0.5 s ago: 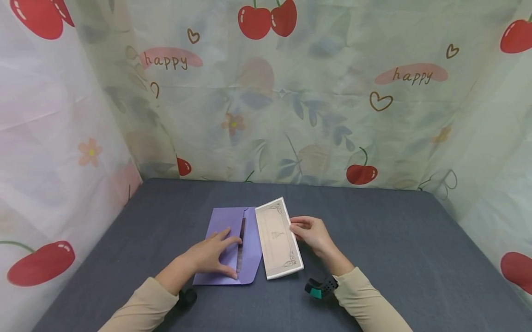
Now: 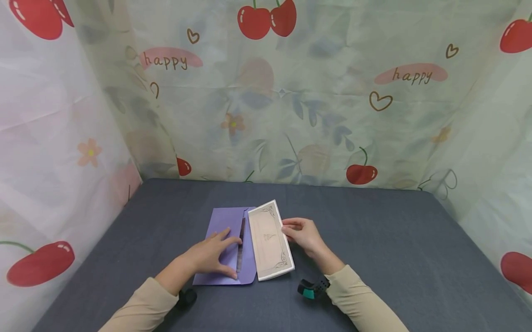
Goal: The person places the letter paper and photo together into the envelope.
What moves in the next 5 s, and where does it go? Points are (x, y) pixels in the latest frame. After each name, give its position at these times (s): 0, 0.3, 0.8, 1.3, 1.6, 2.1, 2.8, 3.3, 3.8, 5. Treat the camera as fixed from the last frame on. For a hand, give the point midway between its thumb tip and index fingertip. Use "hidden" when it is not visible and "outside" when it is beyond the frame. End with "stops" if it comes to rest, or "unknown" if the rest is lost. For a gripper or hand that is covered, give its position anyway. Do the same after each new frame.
folded cream letter paper with photo: (270, 240) (267, 240) (264, 239) (262, 239) (261, 239) (256, 240) (251, 242) (247, 243) (246, 244) (243, 245)
right hand: (281, 223) (279, 224) (276, 223) (274, 223) (272, 224) (269, 226) (261, 229) (256, 231) (253, 231) (247, 232)

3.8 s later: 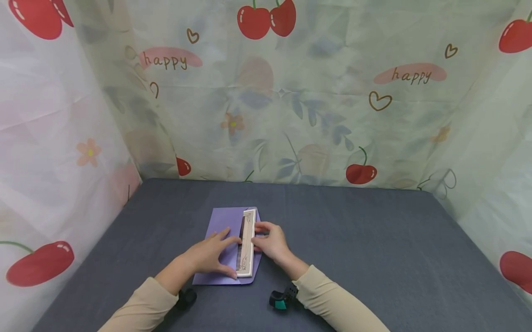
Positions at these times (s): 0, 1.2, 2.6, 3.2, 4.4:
folded cream letter paper with photo: (246, 243) (243, 245) (240, 250) (239, 254) hidden

